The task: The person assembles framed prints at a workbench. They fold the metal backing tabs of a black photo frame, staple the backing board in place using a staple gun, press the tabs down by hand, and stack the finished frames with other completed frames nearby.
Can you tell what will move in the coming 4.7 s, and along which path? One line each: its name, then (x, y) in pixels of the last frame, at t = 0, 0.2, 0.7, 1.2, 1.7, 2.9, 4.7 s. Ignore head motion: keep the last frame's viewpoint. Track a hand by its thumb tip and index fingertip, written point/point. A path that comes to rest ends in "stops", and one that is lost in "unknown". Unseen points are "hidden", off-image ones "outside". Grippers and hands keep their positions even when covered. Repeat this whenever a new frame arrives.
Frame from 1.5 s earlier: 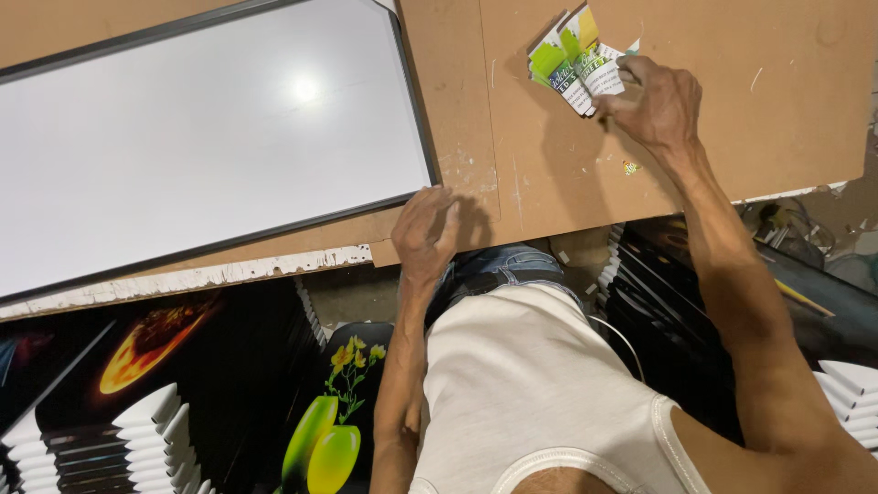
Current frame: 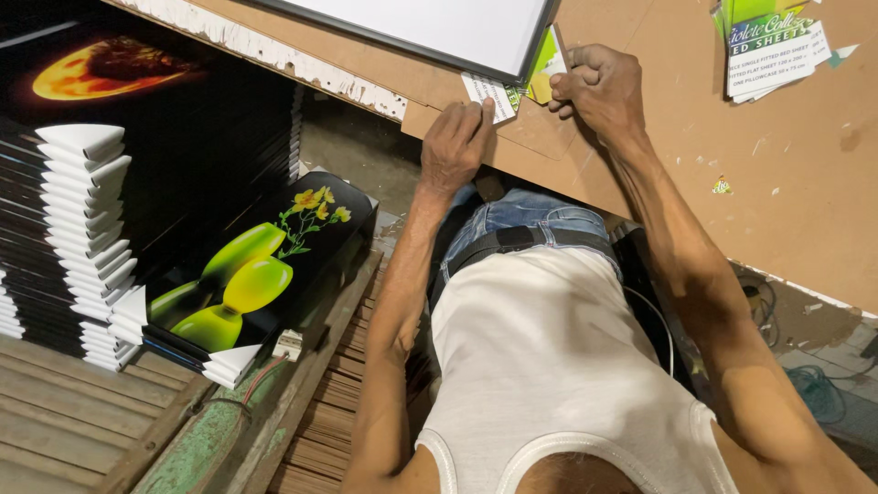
metal staple gun with yellow grip: hidden hidden hidden hidden outside outside (690, 79)
printed card corner protector: (519, 88) (516, 86) (517, 89) (531, 86) (510, 89) (524, 80) (511, 104)
left hand: (484, 124)/(487, 97) (479, 120)/(483, 92) (482, 120)/(485, 97) (487, 121)/(494, 91) (470, 102)/(497, 88) (511, 85)/(510, 81) (506, 113)/(527, 96)
right hand: (555, 77)/(556, 60) (552, 72)/(554, 56) (550, 73)/(554, 59) (551, 85)/(553, 61) (526, 78)/(525, 76) (517, 99)/(532, 91) (676, 173)/(689, 131)

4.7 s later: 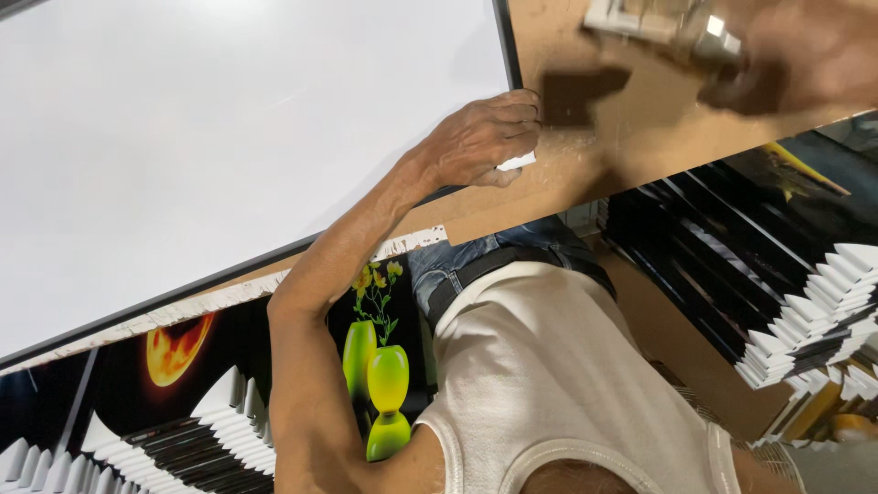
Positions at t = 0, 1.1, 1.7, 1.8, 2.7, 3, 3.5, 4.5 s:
black framed floral print with white backing: (233, 137) (233, 137) (200, 146) (206, 132) (463, 194) (372, 240) (362, 305) (365, 372)
metal staple gun with yellow grip: (665, 27) (579, 158) (642, 69) stops
printed card corner protector: (517, 161) (520, 151) (556, 106) (563, 94) (513, 192) (497, 222) (409, 319) (411, 410)
left hand: (519, 171)/(525, 144) (513, 171)/(551, 108) (481, 147)/(482, 135) (478, 146)/(479, 135) (501, 243)/(441, 270) (459, 257)/(411, 282) (493, 323)/(489, 321) (474, 336)/(474, 329)
right hand: (704, 115)/(690, 66) (587, 184)/(597, 161) (530, 6)/outside outside (626, 161)/(616, 110) (426, 274)/(378, 237) (365, 334)/(353, 331) (374, 431)/(352, 421)

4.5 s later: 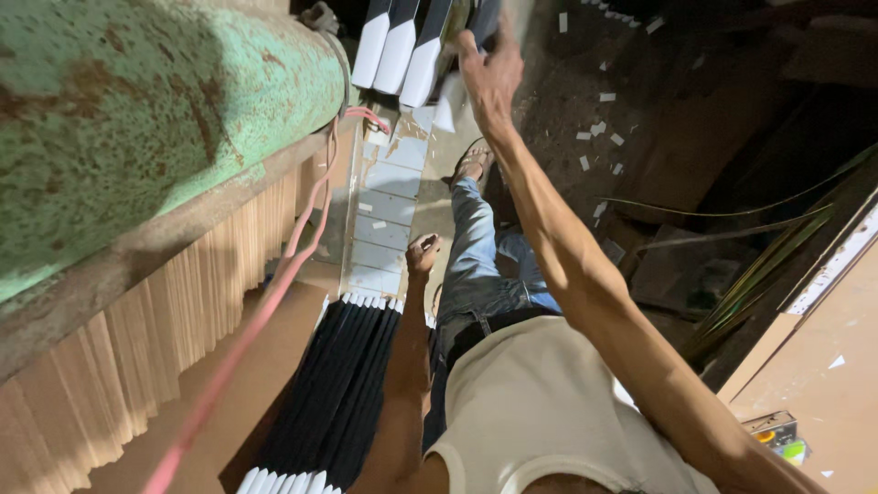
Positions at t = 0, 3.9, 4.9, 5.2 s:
left hand: (449, 221)/(442, 217) outside outside outside
right hand: (459, 25)/outside outside (670, 440)/(674, 454) (690, 432)/(702, 466)

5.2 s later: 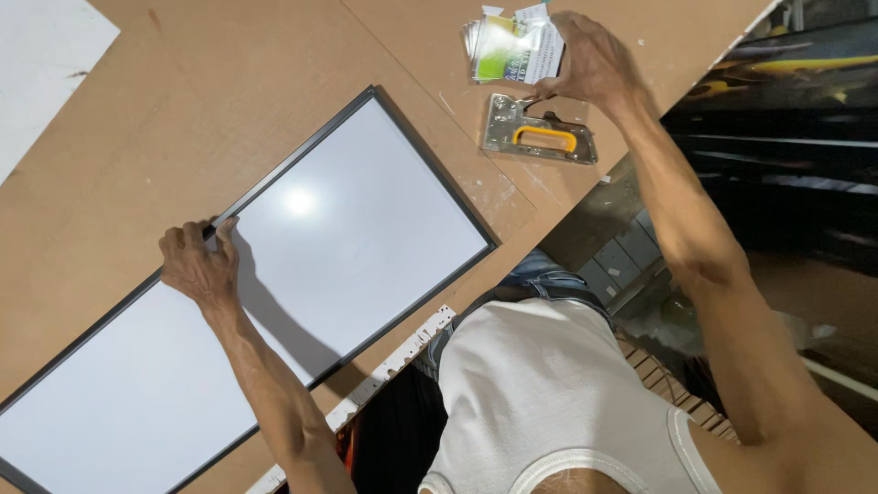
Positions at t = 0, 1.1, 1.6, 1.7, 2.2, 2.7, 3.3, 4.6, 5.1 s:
black framed print with white backing: (247, 302) (270, 324) stops
metal staple gun with yellow grip: (538, 132) (538, 132) (538, 132) (538, 132) (538, 132) (538, 132) (538, 132) (428, 49) (414, 57)
printed card corner protector: (514, 49) (407, 56) (395, 112) (392, 113) (386, 118) (387, 118) (377, 105) (369, 102) (362, 106)
left hand: (233, 219)/(209, 234) (360, 62)/(361, 72) (354, 105)/(348, 107) (355, 110)/(350, 112) (369, 128)/(358, 117) (386, 130)/(377, 110) (415, 113)/(371, 105) (400, 108)/(380, 106) (401, 109)/(381, 104)
right hand: (540, 97)/(556, 27) (414, 66)/(403, 32) (410, 114)/(405, 94) (409, 120)/(404, 103) (406, 127)/(396, 115) (404, 135)/(388, 110) (421, 100)/(410, 96) (482, 14)/(458, 9) (451, 21)/(432, 25)

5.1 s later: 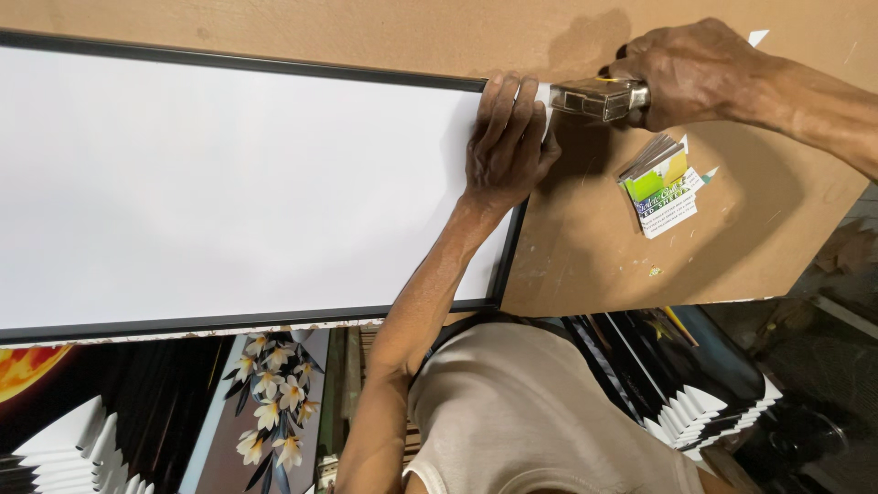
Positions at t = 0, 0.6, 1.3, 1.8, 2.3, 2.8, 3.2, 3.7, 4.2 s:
metal staple gun with yellow grip: (598, 99) (648, 66) hidden hidden hidden hidden hidden hidden hidden
printed card corner protector: (661, 193) (661, 193) (640, 157) (540, 267) (530, 294) (481, 260) (474, 262) stops
left hand: (540, 122)/(538, 101) (504, 157)/(483, 119) (367, 260)/(350, 258) (520, 342)/(509, 293) (511, 346)/(503, 324) (463, 295)/(462, 282) (450, 285)/(451, 276) (453, 281)/(452, 274) (454, 279)/(451, 272)
right hand: (644, 109)/(629, 87) (650, 81)/(668, 41) (620, 197)/(665, 172) (544, 308)/(578, 247) (550, 276)/(542, 253) (505, 249)/(503, 233) (493, 238)/(496, 227) stops

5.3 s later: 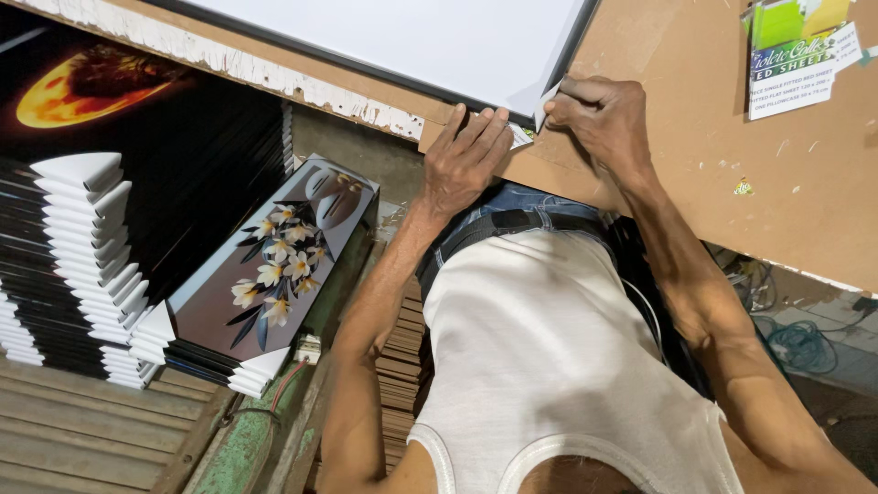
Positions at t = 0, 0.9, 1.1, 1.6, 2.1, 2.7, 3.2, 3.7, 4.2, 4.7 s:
black framed print with white backing: (412, 41) (412, 41) (412, 41) (412, 41) (412, 41) (412, 41) (412, 41) (412, 41) outside outside
metal staple gun with yellow grip: hidden hidden hidden hidden (736, 129) (562, 209) (563, 204) (664, 145) (701, 112) hidden
printed card corner protector: (535, 121) (528, 114) (534, 119) (539, 138) (528, 148) (533, 152) (536, 151) (544, 144) (562, 118) (554, 162)
left hand: (504, 145)/(509, 131) (516, 130)/(521, 109) (497, 131)/(533, 130) (503, 149)/(526, 148) (499, 154)/(520, 152) (517, 154)/(533, 151) (517, 156)/(540, 150) (523, 148)/(552, 141) (457, 100)/(455, 90) (171, 33)/(188, 35)
right hand: (551, 105)/(551, 86) (533, 126)/(545, 108) (537, 133)/(547, 124) unknown

